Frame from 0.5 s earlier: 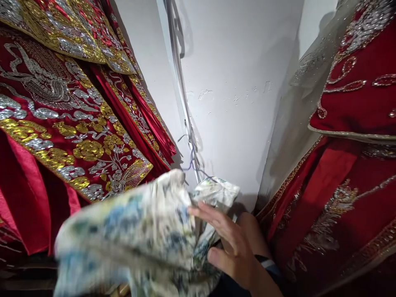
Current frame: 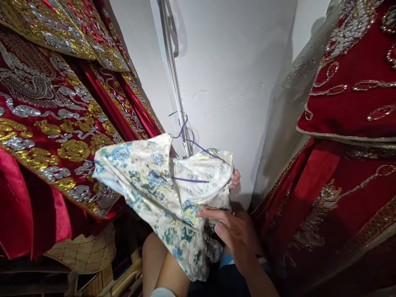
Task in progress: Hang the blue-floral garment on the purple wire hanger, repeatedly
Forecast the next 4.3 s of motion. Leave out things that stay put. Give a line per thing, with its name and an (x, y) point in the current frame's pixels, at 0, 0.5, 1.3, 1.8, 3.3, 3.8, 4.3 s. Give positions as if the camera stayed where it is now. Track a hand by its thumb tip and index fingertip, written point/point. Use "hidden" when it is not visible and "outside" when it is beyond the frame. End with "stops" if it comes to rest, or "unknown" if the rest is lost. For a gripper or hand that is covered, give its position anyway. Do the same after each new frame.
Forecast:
blue-floral white garment: (173, 196) (183, 196) (187, 197) (187, 192) (203, 193) (214, 225) (204, 215)
right hand: (216, 226)/(202, 216) (205, 209)/(205, 215) (206, 215)/(209, 225) (202, 210)/(203, 218) (213, 200)/(219, 208) (218, 199)/(210, 214) (210, 168)/(207, 165)

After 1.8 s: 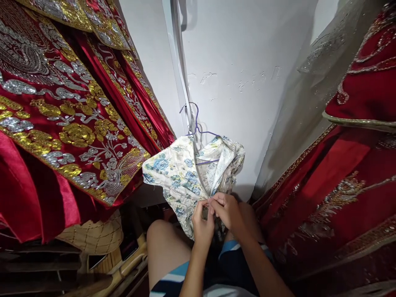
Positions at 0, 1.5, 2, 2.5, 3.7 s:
blue-floral white garment: (193, 181) (209, 183) (222, 214) (211, 204) (199, 194)
left hand: (211, 207)/(212, 206) (168, 185)/(168, 192) (221, 191)/(225, 193) (193, 209)/(194, 215) (152, 170)/(151, 174)
right hand: (209, 199)/(210, 207) (220, 190)/(225, 198) (226, 189)/(217, 204) (218, 158)/(214, 155) (227, 159)/(233, 168)

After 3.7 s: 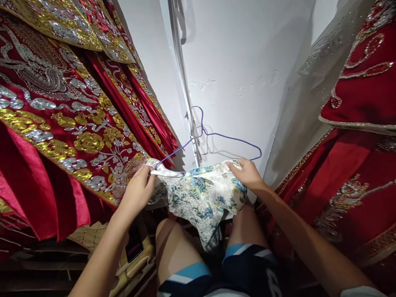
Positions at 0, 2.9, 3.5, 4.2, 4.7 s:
blue-floral white garment: (201, 196) (187, 206) (195, 188) (196, 192) (196, 188)
purple wire hanger: (204, 145) hidden (195, 147) stops
right hand: (229, 163)/(235, 171) (228, 207)/(216, 209) (216, 199)/(215, 211) (214, 200)/(217, 210) (205, 208)/(208, 217)

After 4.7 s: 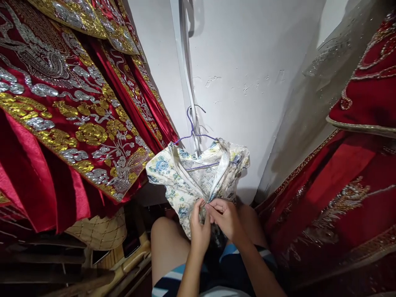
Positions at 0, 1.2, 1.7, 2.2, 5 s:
blue-floral white garment: (197, 186) (199, 184) (203, 189) (225, 216) (211, 176)
purple wire hanger: (195, 145) (195, 145) (195, 145) (195, 145) (174, 132)
left hand: (208, 210)/(206, 203) (173, 144)/(176, 147) (166, 191)/(165, 193) (217, 191)/(221, 194) (165, 150)/(163, 157)
right hand: (205, 206)/(208, 215) (198, 160)/(202, 166) (215, 194)/(219, 202) (221, 192)/(211, 196) (254, 125)/(232, 129)

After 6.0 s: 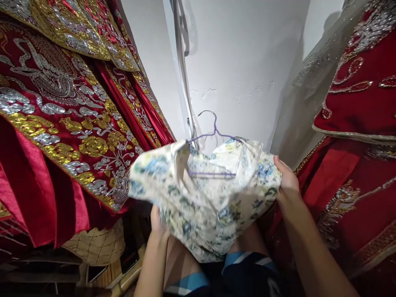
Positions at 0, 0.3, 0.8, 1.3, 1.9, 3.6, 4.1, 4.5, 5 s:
blue-floral white garment: (205, 196) (196, 191) (195, 195) (193, 198) (196, 195) (205, 191) (215, 226) (221, 228) (191, 213)
purple wire hanger: (215, 144) (191, 144) (193, 155) stops
left hand: (173, 194)/(185, 196) (188, 210)/(180, 199) (208, 226)/(199, 212) (209, 229)/(202, 215) (208, 218)/(210, 218) (166, 196)/(166, 201) (209, 198)/(213, 201) (213, 233)/(210, 240) (161, 211)/(158, 213)
right hand: (272, 155)/(265, 158) (248, 148)/(243, 152) (215, 212)/(218, 224) (208, 214)/(211, 220) (205, 219)/(210, 228) (215, 200)/(219, 209) (209, 226)/(206, 211) (225, 194)/(224, 200) (202, 163)/(203, 171)

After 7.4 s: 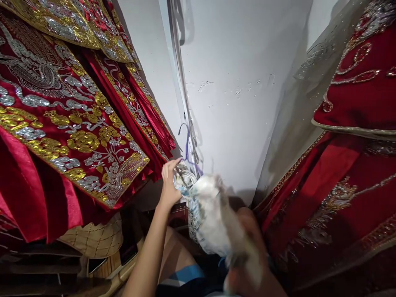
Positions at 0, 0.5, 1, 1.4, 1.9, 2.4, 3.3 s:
blue-floral white garment: (210, 214) (197, 204) (188, 197) (185, 195) (192, 186) (191, 187) (188, 182)
purple wire hanger: (189, 163) (188, 157) (187, 149) stops
right hand: (223, 258)/(213, 223) (232, 220)/(210, 230) (220, 205)/(218, 213) (203, 209)/(206, 222) (200, 211)/(199, 223) (197, 152)/(195, 162) (200, 203)/(203, 214)

